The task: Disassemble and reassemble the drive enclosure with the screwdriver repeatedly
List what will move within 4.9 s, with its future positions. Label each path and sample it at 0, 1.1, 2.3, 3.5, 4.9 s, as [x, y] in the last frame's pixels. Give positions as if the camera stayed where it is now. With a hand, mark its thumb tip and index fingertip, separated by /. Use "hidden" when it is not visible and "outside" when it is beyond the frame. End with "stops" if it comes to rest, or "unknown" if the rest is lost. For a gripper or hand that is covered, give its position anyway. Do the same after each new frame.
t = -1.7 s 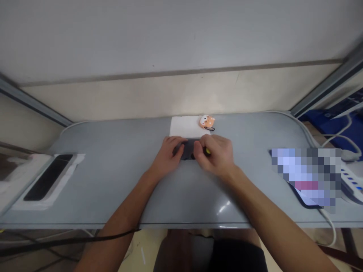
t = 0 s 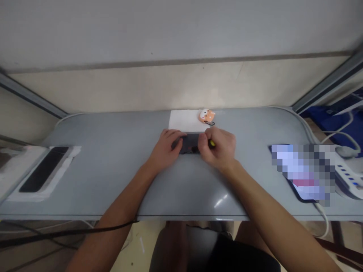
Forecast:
black and yellow screwdriver: [209, 144] [226, 139] [227, 141] [227, 139] [224, 136]
left hand: [181, 140]/[187, 137] [187, 145]/[193, 144] [185, 144]/[191, 144] [184, 142]/[190, 143] [185, 149]/[193, 150]
right hand: [202, 134]/[208, 147] [223, 127]/[230, 141] [223, 129]/[232, 143] [224, 127]/[232, 141] [226, 121]/[234, 134]

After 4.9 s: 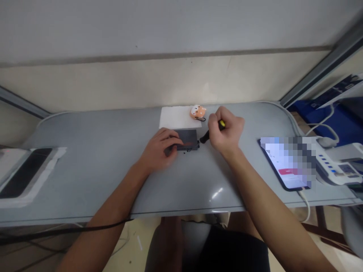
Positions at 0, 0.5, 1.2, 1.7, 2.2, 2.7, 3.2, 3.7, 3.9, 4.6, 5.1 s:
black and yellow screwdriver: [212, 131] [206, 138] [213, 127] [217, 123] [214, 125] [217, 124] [217, 125] [217, 125] [223, 123] [224, 127] [222, 135]
left hand: [176, 146]/[184, 146] [176, 144]/[182, 146] [181, 141]/[181, 144] [172, 118]/[172, 119] [173, 123]/[176, 125] [178, 129]/[185, 129] [169, 124]/[173, 122] [165, 127]/[174, 125] [184, 142]/[188, 133] [193, 157]/[199, 136] [192, 153]/[194, 134]
right hand: [213, 116]/[221, 130] [206, 122]/[215, 137] [222, 111]/[222, 124] [226, 112]/[222, 119] [222, 112]/[222, 123] [225, 111]/[223, 120] [224, 111]/[222, 121] [225, 111]/[223, 121] [232, 108]/[229, 118] [228, 112]/[235, 126] [222, 121]/[230, 137]

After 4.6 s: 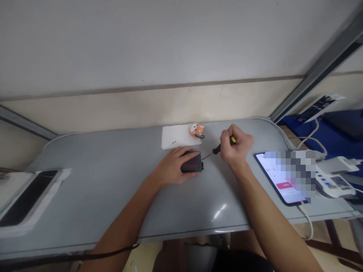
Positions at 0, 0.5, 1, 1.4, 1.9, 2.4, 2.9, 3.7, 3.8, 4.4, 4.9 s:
black and yellow screwdriver: [222, 146] [221, 154] [228, 143] [217, 144] [209, 147] [209, 152] [203, 158] [217, 140] [218, 140] [220, 141] [219, 148]
dark gray drive enclosure cover: [192, 162] [191, 159] [189, 160] [185, 166] [178, 168] [179, 169] [179, 168] [179, 169] [177, 167] [177, 167] [188, 161]
tiny black screw: hidden hidden hidden hidden hidden [191, 173] [188, 180] [179, 162] [178, 159] [171, 146] [171, 146]
left hand: [195, 174]/[200, 154] [194, 170]/[195, 151] [190, 166]/[195, 151] [183, 159]/[188, 147] [179, 153]/[186, 155] [180, 152]/[188, 155] [181, 153]/[188, 155] [187, 152]/[188, 155] [177, 146]/[178, 148] [169, 146]/[173, 144] [188, 160]/[186, 150]
right hand: [224, 133]/[232, 145] [220, 142]/[228, 156] [236, 130]/[237, 144] [222, 129]/[228, 141] [213, 133]/[218, 145] [210, 134]/[215, 146] [202, 141]/[209, 152] [226, 126]/[223, 137] [227, 126]/[224, 136] [224, 128]/[223, 137] [219, 132]/[223, 143]

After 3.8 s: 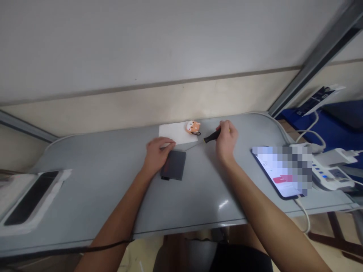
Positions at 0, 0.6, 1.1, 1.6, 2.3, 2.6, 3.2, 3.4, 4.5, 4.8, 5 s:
black and yellow screwdriver: [214, 136] [216, 138] [214, 145] [211, 147] [223, 142] [197, 159] [215, 144] [213, 144] [196, 135] [200, 135] [196, 135]
dark gray drive enclosure cover: [174, 165] [174, 165] [185, 158] [186, 156] [193, 158] [187, 161] [206, 155] [204, 156] stops
black enclosure base with green circuit board: hidden hidden hidden hidden [177, 162] [180, 164] [183, 159] [185, 158] stops
tiny black screw: [174, 156] [168, 143] stops
left hand: [174, 144]/[175, 146] [166, 144]/[170, 142] [184, 157]/[183, 148] [178, 166]/[180, 153] [188, 174]/[188, 156] [190, 175]/[194, 154] [184, 170]/[188, 153] [186, 167]/[189, 151] [189, 166]/[189, 160] stops
right hand: [222, 122]/[219, 132] [220, 124]/[219, 133] [214, 128]/[218, 139] [212, 133]/[219, 144] [231, 128]/[230, 141] [193, 149]/[201, 160] [218, 129]/[226, 141] [218, 128]/[224, 142] [203, 122]/[193, 124] [210, 116]/[202, 126] [201, 114]/[200, 127]

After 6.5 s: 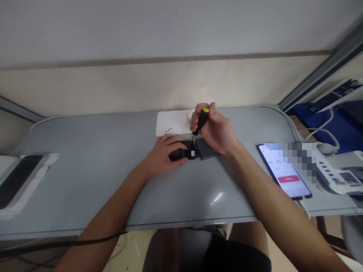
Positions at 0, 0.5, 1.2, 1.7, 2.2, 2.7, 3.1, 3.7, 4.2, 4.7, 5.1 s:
right hand: [218, 93]/[198, 113] [219, 92]/[202, 115] [216, 93]/[200, 113] [213, 95]/[200, 112] [216, 93]/[200, 110] [215, 93]/[201, 112] [204, 102]/[201, 113] [210, 98]/[199, 108] [211, 98]/[201, 112] [211, 97]/[203, 113] [216, 94]/[204, 112]

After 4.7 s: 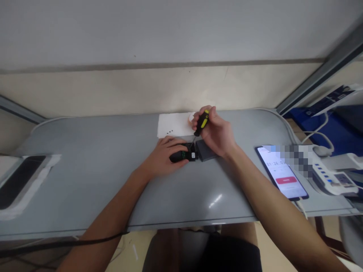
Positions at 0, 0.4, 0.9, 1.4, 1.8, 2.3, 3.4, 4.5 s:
right hand: [212, 100]/[204, 115] [216, 98]/[205, 114] [215, 99]/[203, 113] [215, 98]/[202, 114] [207, 104]/[199, 113] [207, 104]/[198, 114] [206, 106]/[197, 116] [205, 107]/[196, 117]

